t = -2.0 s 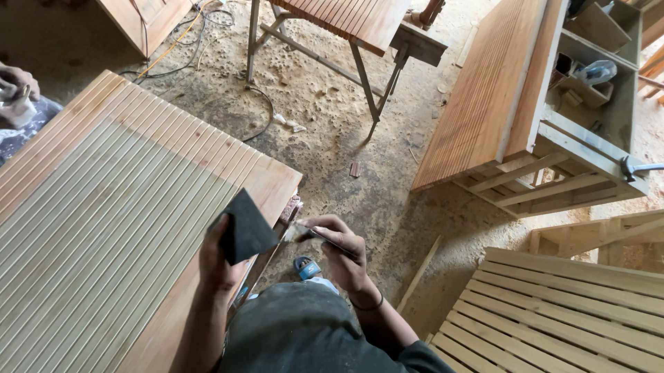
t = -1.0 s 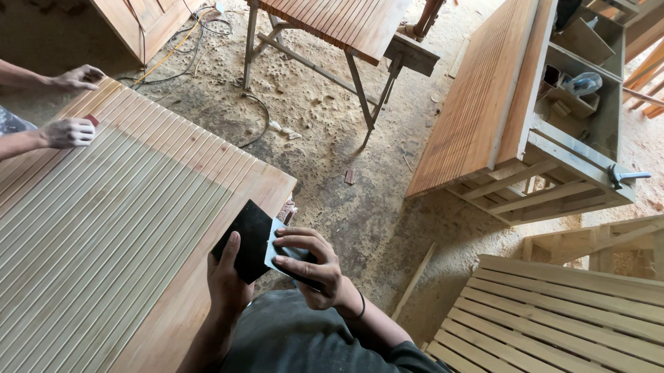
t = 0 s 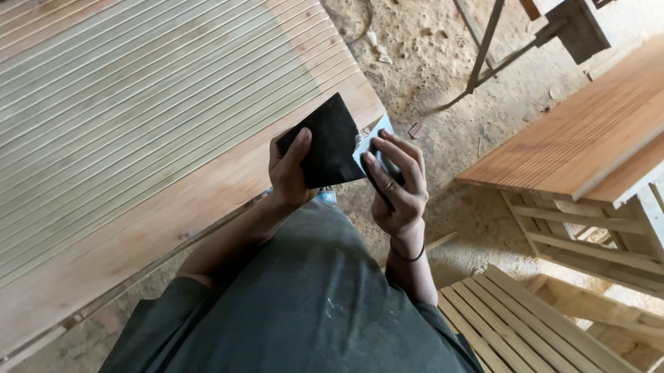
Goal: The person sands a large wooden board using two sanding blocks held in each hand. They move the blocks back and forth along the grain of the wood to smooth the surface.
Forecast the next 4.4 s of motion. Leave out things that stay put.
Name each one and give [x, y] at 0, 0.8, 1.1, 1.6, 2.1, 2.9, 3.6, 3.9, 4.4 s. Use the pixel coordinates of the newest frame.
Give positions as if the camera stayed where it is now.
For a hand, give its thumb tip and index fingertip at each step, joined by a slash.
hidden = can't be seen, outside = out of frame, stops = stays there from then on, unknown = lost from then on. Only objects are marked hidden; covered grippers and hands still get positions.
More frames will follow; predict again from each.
large dark metal scraper blade: [325, 143] [286, 137] [289, 146] [255, 136] [179, 185] [177, 201] [184, 212] stops
small metal scraper blade: [379, 157] [364, 154] [352, 156] [322, 184] [379, 162] [324, 139] [325, 135] [329, 141] [334, 136]
left hand: [303, 135]/[303, 126] [268, 135]/[268, 160] [278, 140]/[283, 161] [229, 149]/[237, 146] [165, 184]/[170, 167] [164, 201]/[170, 184] [173, 207]/[181, 194] stops
right hand: [376, 169]/[363, 155] [366, 168]/[345, 152] [347, 170]/[328, 154] [330, 193]/[307, 185] [391, 159]/[379, 149] [327, 148]/[314, 137] [323, 143]/[312, 135] [326, 150]/[315, 144] [335, 145]/[323, 142]

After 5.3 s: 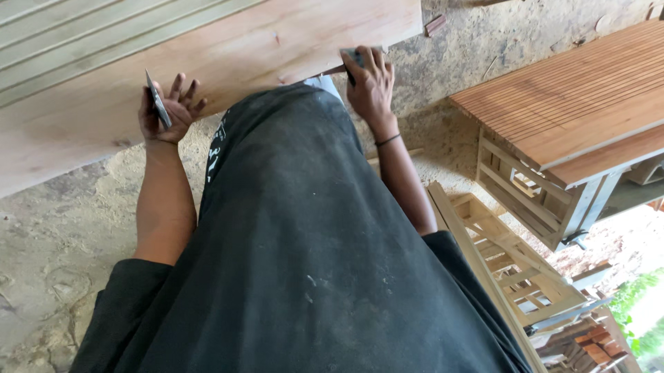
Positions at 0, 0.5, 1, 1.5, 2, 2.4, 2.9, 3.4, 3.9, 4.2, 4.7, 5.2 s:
large dark metal scraper blade: [158, 100] [156, 103] [155, 106] [160, 108] [160, 108] [155, 105] [161, 106] [160, 108] [160, 110] [158, 110] [158, 115] [157, 115]
small metal scraper blade: [359, 62] [368, 66] [325, 57] [382, 48] [387, 55] [388, 56] [362, 58] [389, 45] [401, 41] [359, 57] [403, 47] [409, 37]
left hand: [143, 93]/[156, 88] [138, 90]/[155, 79] [137, 90]/[161, 82] [143, 97]/[159, 93] [143, 95]/[159, 88] [138, 93]/[155, 92] [143, 93]/[160, 92] [142, 97]/[159, 94] [142, 101]/[161, 98] [140, 99]/[158, 94] [141, 101]/[158, 102] [137, 101]/[154, 100]
right hand: [355, 71]/[345, 54] [369, 70]/[358, 60] [319, 67]/[317, 53] [377, 60]/[365, 44] [383, 63]/[369, 50] [392, 62]/[379, 49] [365, 66]/[355, 55] [383, 57]/[373, 42] [402, 44]/[395, 36] [359, 65]/[352, 56] [401, 61]/[387, 44] [405, 50]/[392, 34]

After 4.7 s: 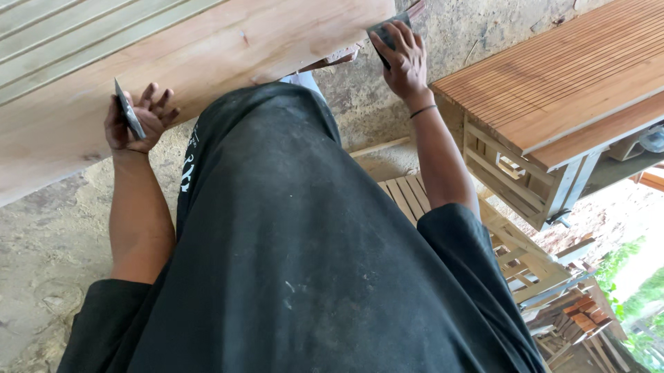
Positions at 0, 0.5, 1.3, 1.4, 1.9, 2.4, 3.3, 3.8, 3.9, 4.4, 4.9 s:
large dark metal scraper blade: [129, 110] [127, 110] [121, 109] [120, 107] [128, 46] [173, 67] [104, 296] [14, 332] outside outside outside
small metal scraper blade: [388, 36] [394, 26] [373, 30] [363, 33] [358, 36] [172, 177] [40, 286] [42, 288] [22, 302] outside outside
left hand: [108, 95]/[127, 96] [104, 95]/[123, 93] [99, 96]/[133, 87] [97, 95]/[120, 93] [86, 36]/[104, 19] [127, 50]/[160, 28] [61, 310]/[96, 265] outside outside outside outside
right hand: [387, 52]/[371, 34] [390, 40]/[377, 22] [375, 32]/[364, 20] [366, 44]/[357, 30] [366, 43]/[363, 15] [187, 182]/[132, 154] [7, 292]/outside [40, 290]/[38, 283] [27, 302]/[15, 300] outside outside

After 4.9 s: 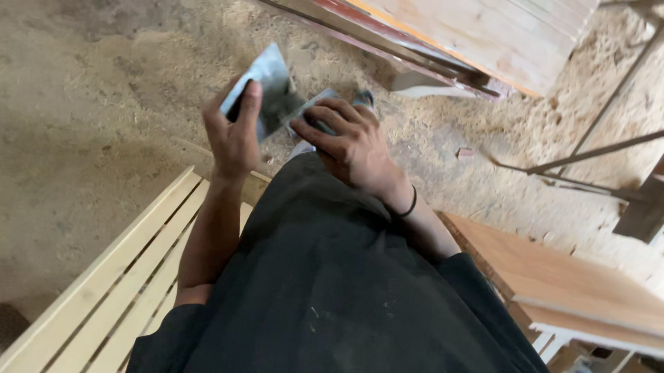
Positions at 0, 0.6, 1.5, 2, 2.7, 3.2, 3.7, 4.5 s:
large dark metal scraper blade: [265, 91] [310, 40] [342, 9] [346, 5] [348, 9] [350, 15] [358, 16] [360, 20]
small metal scraper blade: [315, 117] [442, 84] [470, 94] [468, 103] [493, 101] [478, 103] [457, 98] [480, 102]
left hand: [251, 84]/[262, 92] [289, 25]/[296, 11] outside outside outside outside outside outside
right hand: [312, 147]/[291, 126] [436, 91]/[434, 73] [469, 97]/[469, 88] [465, 104]/[465, 91] [480, 101]/[483, 87] [477, 107]/[479, 98] [457, 102]/[456, 94] [469, 111]/[469, 94]

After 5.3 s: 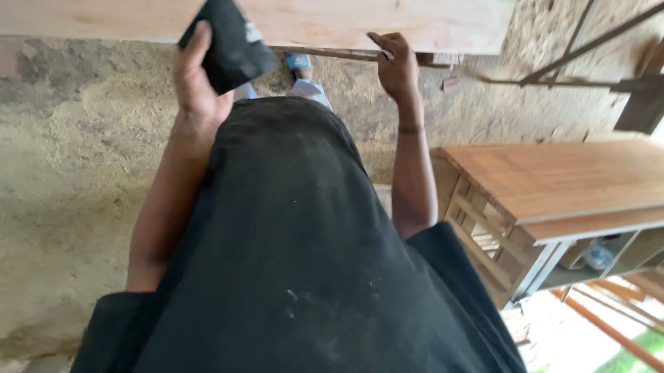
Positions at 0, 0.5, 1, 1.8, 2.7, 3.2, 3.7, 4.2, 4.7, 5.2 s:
large dark metal scraper blade: [230, 47] [302, 49] [310, 37] [207, 73] [240, 101] [247, 100] [230, 92] [227, 95] [226, 82] [214, 80]
small metal scraper blade: [382, 46] [365, 65] [395, 78] [406, 38] [411, 39] [408, 16] [388, 14] [382, 3] outside [364, 13]
left hand: [199, 30]/[221, 20] [270, 27]/[297, 17] [300, 20]/[299, 47] [186, 62]/[191, 51] [226, 84]/[229, 89] [234, 85]/[239, 93] [212, 79]/[212, 79] [207, 81]/[213, 84] [204, 69]/[206, 69] [194, 75]/[192, 66]
right hand: [379, 49]/[370, 31] [364, 88]/[337, 70] [384, 102]/[366, 76] [406, 45]/[400, 29] [406, 50]/[398, 35] [405, 18]/[402, 14] [385, 14]/[380, 3] [380, 1]/outside outside [365, 18]/[357, 4]

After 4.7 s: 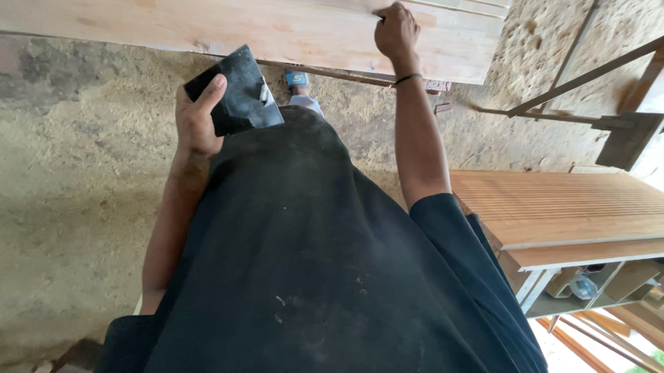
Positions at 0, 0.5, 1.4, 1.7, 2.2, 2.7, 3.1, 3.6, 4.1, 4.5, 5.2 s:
large dark metal scraper blade: [237, 93] [226, 91] [238, 100] [235, 79] [232, 72] [276, 72] [200, 77] [164, 105] [154, 103] [145, 104] [154, 100]
small metal scraper blade: [382, 16] [368, 37] [366, 20] [303, 47] [314, 77] [328, 91] [351, 62] [338, 20] [325, 16] [344, 34] [366, 25]
left hand: [217, 80]/[218, 81] [207, 86]/[205, 78] [227, 90]/[226, 82] [210, 69]/[224, 61] [205, 60]/[233, 53] [264, 59]/[276, 69] [166, 64]/[178, 65] [133, 101]/[155, 109] [122, 98]/[134, 93] [115, 93]/[132, 97] [124, 96]/[136, 92]
right hand: [385, 21]/[377, 15] [369, 42]/[362, 29] [366, 25]/[363, 17] [315, 64]/[289, 38] [315, 96]/[294, 79] [324, 122]/[304, 97] [347, 75]/[333, 64] [341, 41]/[325, 33] [329, 24]/[318, 19] [344, 36]/[336, 41] [366, 25]/[355, 23]

